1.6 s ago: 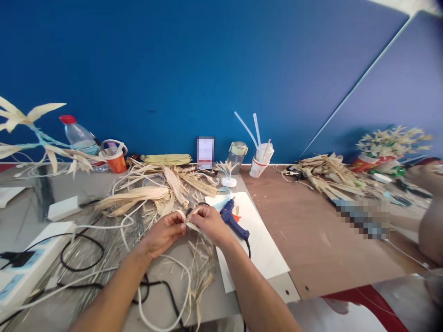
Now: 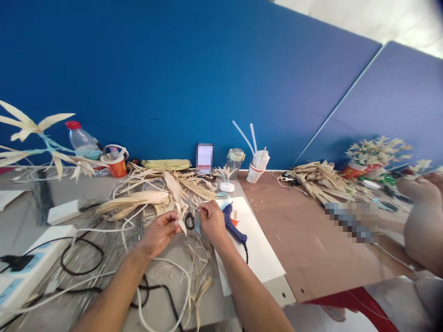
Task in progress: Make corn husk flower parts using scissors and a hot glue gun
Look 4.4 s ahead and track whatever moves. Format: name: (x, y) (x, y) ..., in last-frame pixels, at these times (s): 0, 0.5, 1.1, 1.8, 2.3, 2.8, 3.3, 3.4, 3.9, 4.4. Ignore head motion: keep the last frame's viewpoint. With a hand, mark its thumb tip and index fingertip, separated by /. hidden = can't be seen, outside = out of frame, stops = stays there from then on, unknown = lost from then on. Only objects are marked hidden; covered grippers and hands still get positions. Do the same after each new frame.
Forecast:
small bunch of corn husk petals: (181, 222) (178, 222) (178, 221) (178, 217) (171, 213) (180, 216) (184, 221) (183, 221) (184, 221) (184, 227)
left hand: (182, 223)/(178, 223) (180, 222)/(177, 221) (180, 221)/(179, 220) (178, 216)/(175, 214) (172, 213)/(167, 209) (179, 217)/(177, 217) (181, 218)/(181, 219) (180, 219)/(181, 219) (184, 220)/(182, 222) (183, 225)/(183, 227)
right hand: (202, 210)/(197, 208) (204, 211)/(206, 211) (204, 209)/(202, 210) (207, 205)/(201, 199) (189, 216)/(186, 225) (191, 218)/(186, 215) (189, 210)/(191, 227) (189, 211)/(190, 224) (187, 213)/(191, 234) (186, 225)/(192, 238)

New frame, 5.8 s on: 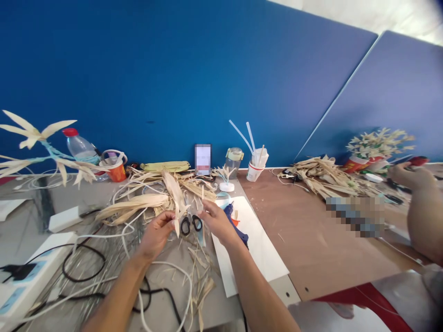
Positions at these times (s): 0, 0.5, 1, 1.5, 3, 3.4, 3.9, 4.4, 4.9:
small bunch of corn husk petals: (176, 223) (180, 223) (180, 223) (184, 223) (187, 225) (184, 227) (176, 223) stops
left hand: (178, 220)/(176, 219) (180, 222)/(178, 220) (180, 222)/(178, 221) (184, 225)/(181, 222) (187, 227)/(184, 225) (185, 227)/(183, 226) (178, 221)/(175, 219) (176, 223)/(174, 220) (175, 223)/(174, 219)
right hand: (199, 212)/(198, 201) (194, 218)/(191, 204) (185, 219)/(183, 221) (186, 217)/(188, 223) (189, 218)/(190, 224) (190, 216)/(190, 224) (203, 210)/(201, 200) (202, 212)/(202, 195) (225, 225)/(230, 217)

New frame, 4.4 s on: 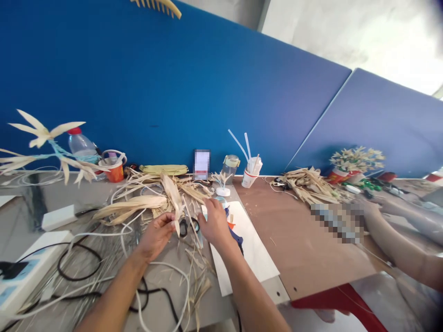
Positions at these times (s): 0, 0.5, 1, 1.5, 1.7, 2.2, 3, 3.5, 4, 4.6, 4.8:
blue hot glue gun: (230, 230) (221, 223) (223, 225) (223, 225) (223, 225) (223, 225) (223, 225) (221, 224) (230, 215) (211, 213) (207, 215)
small bunch of corn husk petals: (176, 225) (173, 224) (175, 223) (179, 222) (180, 221) (182, 223) (180, 222) (176, 224) (174, 221) (169, 219) (168, 219)
right hand: (200, 213)/(201, 198) (222, 227)/(226, 220) (177, 216)/(177, 219) (179, 216)/(180, 220) (182, 216)/(182, 222) (181, 217)/(181, 222) (188, 213)/(186, 217) (225, 227)/(229, 224) (231, 223)/(231, 219) (217, 216)/(203, 221) (215, 220)/(200, 227)

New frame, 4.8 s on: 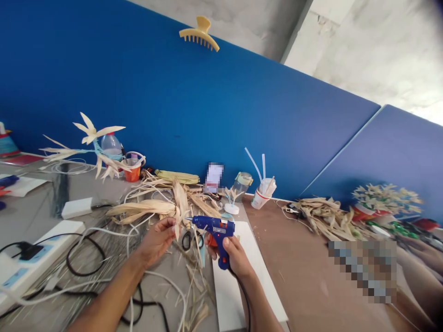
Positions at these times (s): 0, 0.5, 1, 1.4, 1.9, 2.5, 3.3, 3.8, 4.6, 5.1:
blue hot glue gun: (217, 232) (213, 234) (211, 235) (209, 235) (209, 234) hidden hidden hidden (219, 231) (228, 222)
right hand: (225, 239)/(208, 243) (218, 241)/(204, 248) (215, 242)/(206, 250) stops

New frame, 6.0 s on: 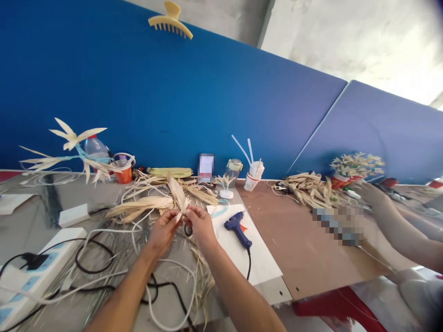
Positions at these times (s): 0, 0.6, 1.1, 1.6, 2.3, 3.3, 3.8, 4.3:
right hand: (186, 212)/(184, 211) (190, 212)/(189, 215) (194, 214)/(192, 219) (192, 214)/(193, 219) (190, 214)/(191, 212) (182, 222)/(179, 215) (190, 218)/(189, 214) (189, 218)/(188, 215)

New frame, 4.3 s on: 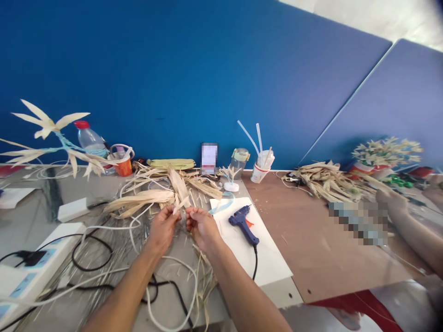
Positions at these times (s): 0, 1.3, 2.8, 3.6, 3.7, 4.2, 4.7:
small bunch of corn husk petals: (180, 207) (172, 202) (167, 204) (168, 202) (168, 202) (181, 213) (183, 212)
left hand: (182, 210)/(178, 211) (175, 205)/(174, 208) (173, 207)/(169, 208) (173, 208)/(169, 208) (173, 208)/(169, 210) (182, 211)/(178, 207) (185, 212)/(181, 215)
right hand: (190, 214)/(188, 210) (215, 197)/(213, 195) (201, 200)/(195, 199) (215, 192)/(212, 191) (212, 191)/(211, 187) (188, 210)/(193, 209) (188, 213)/(190, 215)

